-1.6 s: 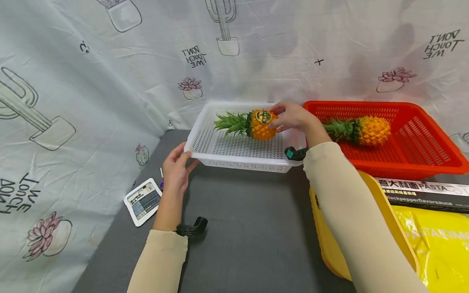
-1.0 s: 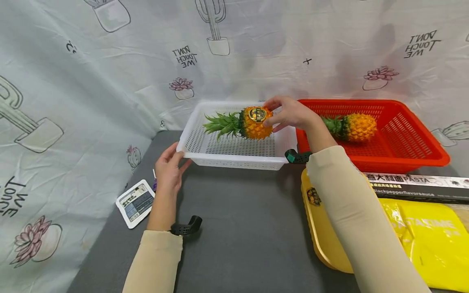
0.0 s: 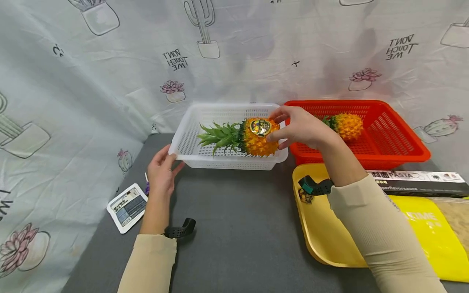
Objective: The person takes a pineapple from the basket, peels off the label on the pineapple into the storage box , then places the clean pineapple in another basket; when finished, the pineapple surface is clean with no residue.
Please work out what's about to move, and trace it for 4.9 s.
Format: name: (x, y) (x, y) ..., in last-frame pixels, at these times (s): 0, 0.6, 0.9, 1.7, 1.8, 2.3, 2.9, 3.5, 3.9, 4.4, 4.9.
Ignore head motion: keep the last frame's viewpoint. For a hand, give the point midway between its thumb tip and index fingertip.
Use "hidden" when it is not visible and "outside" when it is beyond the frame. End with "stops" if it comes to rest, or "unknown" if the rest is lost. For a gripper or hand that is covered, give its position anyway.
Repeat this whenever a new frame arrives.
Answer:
small pineapple with green crown: (251, 137) (250, 163) (243, 177) (241, 195) (243, 195) (244, 196) (244, 197) (246, 198) stops
round black and gold label: (260, 127) (260, 154) (253, 168) (249, 185) (250, 186) (252, 187) stops
left hand: (170, 149) (170, 151) (170, 151) (170, 150) (171, 149) (169, 149) (181, 146) (239, 186) (244, 193) stops
right hand: (266, 129) (266, 157) (259, 170) (254, 188) (256, 188) (258, 190) (257, 190) (257, 191) (257, 191) (253, 181) (253, 187)

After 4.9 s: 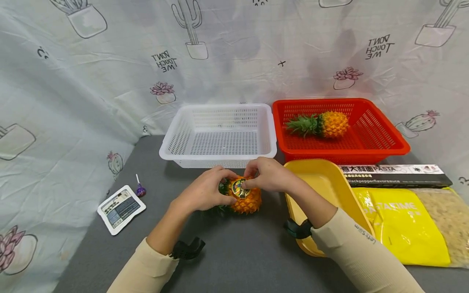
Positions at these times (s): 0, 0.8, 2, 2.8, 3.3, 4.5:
round black and gold label: (240, 188) (240, 188) (241, 183) (265, 185) (284, 187) (316, 189)
right hand: (242, 185) (242, 184) (243, 177) (267, 178) (286, 180) (318, 182)

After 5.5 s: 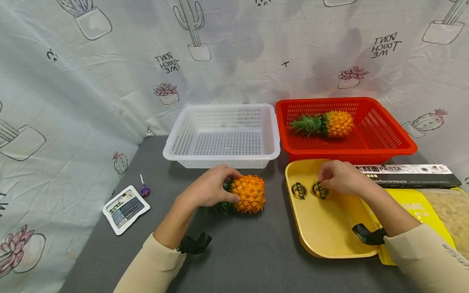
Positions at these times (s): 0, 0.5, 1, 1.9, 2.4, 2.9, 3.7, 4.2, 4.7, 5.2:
left hand: (239, 190) (239, 190) (239, 189) (240, 189) (238, 189) (239, 190) (239, 189) (237, 189) (237, 188) (229, 179)
right hand: (321, 185) (319, 184) (315, 183) (312, 182) (294, 177) (259, 184) (246, 191) (244, 193) (244, 191) (249, 185)

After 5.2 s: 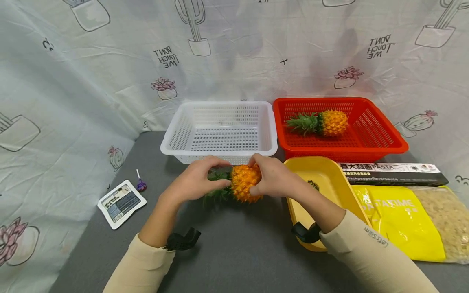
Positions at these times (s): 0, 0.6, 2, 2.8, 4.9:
small pineapple with green crown: (237, 183) (250, 178) (320, 125) (334, 128) hidden
left hand: (227, 175) (176, 141) (163, 145) (163, 145) unknown
right hand: (247, 181) (263, 173) (337, 115) (350, 122) unknown

